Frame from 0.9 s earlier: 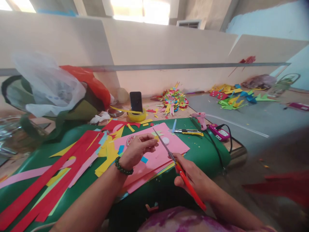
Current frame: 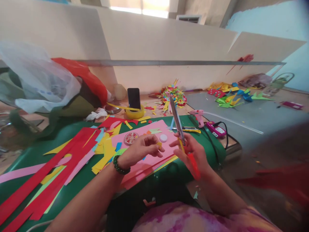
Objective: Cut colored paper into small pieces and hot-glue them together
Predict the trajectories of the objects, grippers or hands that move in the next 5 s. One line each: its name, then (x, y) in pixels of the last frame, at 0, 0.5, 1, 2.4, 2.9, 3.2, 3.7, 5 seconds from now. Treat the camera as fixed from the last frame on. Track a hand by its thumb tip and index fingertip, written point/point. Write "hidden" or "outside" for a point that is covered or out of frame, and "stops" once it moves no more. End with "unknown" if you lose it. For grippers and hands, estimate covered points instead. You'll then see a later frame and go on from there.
red-handled scissors: (182, 139) (175, 138) (186, 162) (185, 166) (185, 166) (184, 165) (183, 164) (193, 172)
small yellow paper piece: (159, 146) (160, 142) (154, 136) (155, 136) (155, 137) (155, 136) (155, 135) (153, 148)
left hand: (165, 147)/(159, 147) (164, 145)/(160, 146) (156, 137)/(152, 141) (157, 136)/(152, 139) (157, 137)/(152, 140) (157, 137)/(152, 139) (158, 137)/(152, 139) (155, 152)/(152, 153)
right hand: (172, 150)/(173, 137) (161, 143)/(166, 133) (198, 184)/(186, 172) (193, 186)/(179, 172) (184, 180)/(178, 172) (189, 182)/(177, 171) (187, 183)/(176, 170) (193, 195)/(184, 175)

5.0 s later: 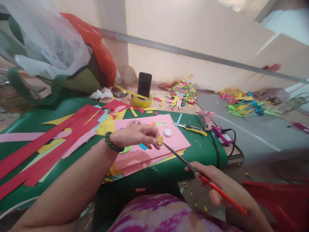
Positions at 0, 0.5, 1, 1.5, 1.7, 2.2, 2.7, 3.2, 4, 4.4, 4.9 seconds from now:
red-handled scissors: (196, 172) (193, 174) (194, 175) (194, 175) (195, 175) (198, 173) (193, 165) (191, 139) (191, 143) (189, 163) (188, 166)
small yellow paper piece: (160, 140) (159, 145) (159, 144) (159, 145) (159, 145) (159, 138) (165, 134) (170, 142) (168, 137) (165, 132) (164, 132)
left hand: (162, 144)/(158, 145) (162, 151)/(157, 149) (163, 150)/(156, 148) (162, 149)/(156, 147) (163, 148)/(156, 146) (162, 141)/(156, 139) (167, 139)/(162, 137) (169, 146)/(166, 144) (171, 140)/(164, 139) (167, 135)/(161, 136) (168, 136)/(161, 137)
right hand: (195, 196)/(184, 173) (195, 194)/(184, 179) (193, 194)/(184, 179) (195, 198)/(183, 179) (193, 195)/(184, 181) (206, 204)/(186, 174) (206, 183)/(181, 166) (173, 145)/(177, 134) (188, 156)/(178, 140) (208, 190)/(182, 171) (199, 188)/(178, 170)

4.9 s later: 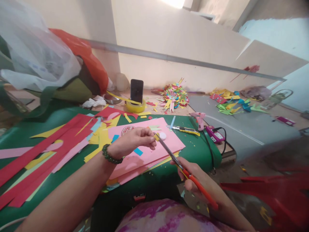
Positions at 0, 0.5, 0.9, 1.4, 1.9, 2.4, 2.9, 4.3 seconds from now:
red-handled scissors: (182, 168) (182, 168) (180, 166) (191, 175) (188, 175) stops
small yellow paper piece: (156, 137) (157, 137) (157, 134) (154, 146) (153, 146) (152, 149) (151, 149) (154, 148)
left hand: (160, 140)/(154, 142) (160, 140)/(154, 141) (160, 136)/(156, 138) (157, 147)/(151, 151) (156, 149)/(149, 151) (156, 151)/(146, 153) (155, 151)/(145, 153) (157, 149)/(148, 151)
right hand: (191, 188)/(174, 173) (191, 188)/(174, 174) (191, 190)/(174, 171) (192, 203)/(180, 177) (195, 207)/(179, 180) (192, 206)/(180, 183) (191, 210)/(180, 183) (194, 204)/(179, 182)

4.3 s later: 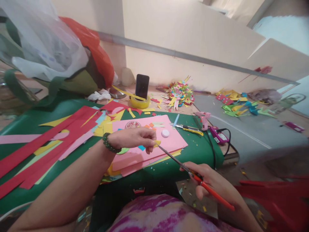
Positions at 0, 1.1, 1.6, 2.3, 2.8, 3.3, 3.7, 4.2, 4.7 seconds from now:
red-handled scissors: (190, 173) (190, 172) (193, 148) (183, 141) (187, 164) (184, 163) stops
small yellow paper piece: (157, 143) (158, 143) (164, 142) (164, 140) (163, 137) (162, 136) (162, 138) (162, 137) (163, 133)
left hand: (161, 145)/(151, 146) (161, 144)/(153, 144) (166, 143)/(159, 144) (168, 140)/(160, 142) (166, 136)/(159, 141) (166, 136)/(158, 140) (166, 138)/(159, 141) (166, 138)/(159, 141) (168, 138)/(162, 139)
right hand: (196, 200)/(180, 178) (185, 196)/(181, 177) (182, 154)/(180, 147) (185, 157)/(172, 138) (206, 189)/(179, 171) (198, 185)/(172, 165) (204, 188)/(173, 167) (200, 184)/(172, 166) (194, 183)/(172, 164)

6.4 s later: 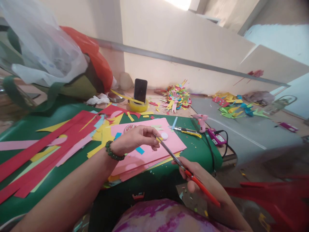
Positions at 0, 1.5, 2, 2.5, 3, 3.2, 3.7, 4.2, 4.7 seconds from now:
left hand: (162, 145)/(161, 140) (165, 140)/(160, 140) (166, 139)/(161, 139) (166, 138)/(161, 138) (163, 139)/(158, 142) stops
right hand: (195, 191)/(173, 169) (194, 186)/(173, 168) (190, 181)/(171, 167) (191, 183)/(173, 166) (200, 194)/(180, 170) (190, 192)/(175, 168) (185, 187)/(176, 168) (185, 193)/(175, 167) (201, 190)/(182, 173)

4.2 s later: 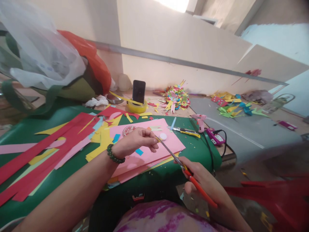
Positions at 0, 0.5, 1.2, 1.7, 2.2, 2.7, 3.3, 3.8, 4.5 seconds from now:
red-handled scissors: (182, 166) (186, 168) (181, 165) (182, 165) (181, 165) (181, 165) (190, 168) (184, 167) (183, 167)
right hand: (183, 194)/(174, 168) (199, 190)/(181, 174) (190, 182)/(171, 169) (190, 185)/(177, 172) (187, 182)/(172, 167) (186, 181)/(171, 165) (207, 193)/(185, 174) (191, 193)/(174, 169) (184, 188)/(175, 170)

